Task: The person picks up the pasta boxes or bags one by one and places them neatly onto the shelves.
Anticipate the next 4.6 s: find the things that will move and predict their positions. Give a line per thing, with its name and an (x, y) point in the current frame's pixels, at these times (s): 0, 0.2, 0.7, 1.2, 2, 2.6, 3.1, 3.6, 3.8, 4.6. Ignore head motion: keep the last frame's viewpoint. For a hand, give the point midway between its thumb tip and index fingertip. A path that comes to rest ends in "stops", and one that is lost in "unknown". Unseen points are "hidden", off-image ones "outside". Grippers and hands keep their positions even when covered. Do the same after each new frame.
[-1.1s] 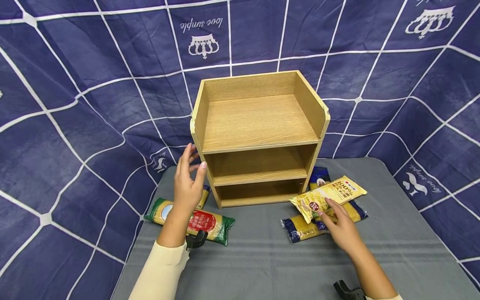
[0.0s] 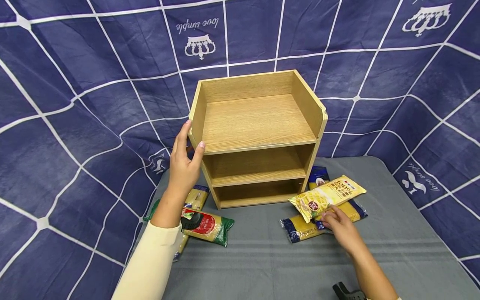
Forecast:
yellow spaghetti bag with Chinese text: (328, 197) (328, 197) (329, 195) (328, 191) (326, 186) (326, 187) (327, 187) (329, 188) (330, 188) (333, 189)
right hand: (329, 211) (332, 206) (338, 200) (336, 194) (325, 191) (327, 193) (332, 193) (328, 191) (330, 192) (335, 193)

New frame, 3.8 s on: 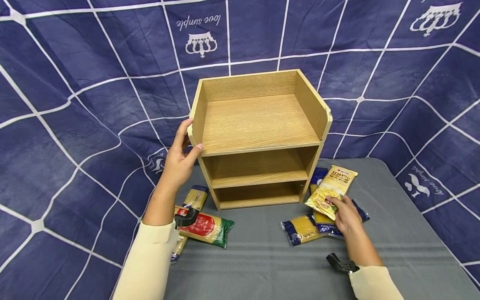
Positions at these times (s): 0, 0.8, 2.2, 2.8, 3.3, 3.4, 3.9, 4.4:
yellow spaghetti bag with Chinese text: (332, 191) (336, 192) hidden (344, 176) (347, 169) (347, 168) (350, 165) (352, 155)

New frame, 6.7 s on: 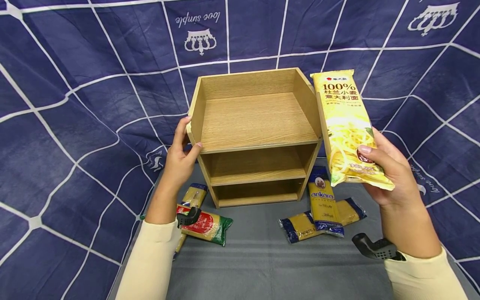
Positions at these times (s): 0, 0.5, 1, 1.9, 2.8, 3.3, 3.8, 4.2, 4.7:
yellow spaghetti bag with Chinese text: (347, 127) (349, 125) (334, 130) (313, 141) (306, 143) (306, 142) (303, 138) stops
right hand: (359, 135) (360, 133) (346, 136) (323, 144) (318, 146) (320, 147) (322, 147) (327, 156) (318, 159)

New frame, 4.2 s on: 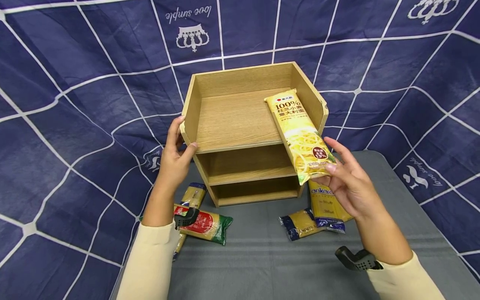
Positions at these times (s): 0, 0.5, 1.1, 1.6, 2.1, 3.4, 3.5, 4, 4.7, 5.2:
yellow spaghetti bag with Chinese text: (299, 135) (298, 133) (294, 122) (291, 117) stops
right hand: (325, 153) (316, 156) (314, 143) (316, 132) (313, 131) (328, 150) (330, 151) (334, 165) (335, 181) (334, 189)

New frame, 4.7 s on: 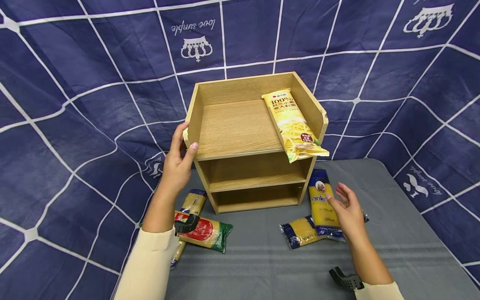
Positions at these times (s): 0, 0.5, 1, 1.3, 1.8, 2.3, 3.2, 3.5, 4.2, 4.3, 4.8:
right hand: (335, 189) (335, 197) (334, 203) (332, 206) (328, 214) (330, 214) (332, 210) (336, 211) (327, 219) (328, 218) (330, 217)

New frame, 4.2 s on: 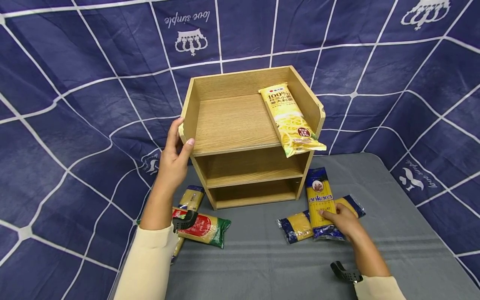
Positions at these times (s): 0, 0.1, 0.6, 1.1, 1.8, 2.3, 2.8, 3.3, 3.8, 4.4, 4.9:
blue and yellow Ankara spaghetti bag: (322, 203) (321, 202) (323, 203) (324, 205) (325, 205) (327, 205) (329, 204) (331, 207) (335, 209) (341, 210) (344, 214)
right hand: (324, 213) (325, 212) (328, 212) (324, 212) (329, 212) (332, 213) (335, 215) (340, 221) (344, 226) (351, 227) (354, 233)

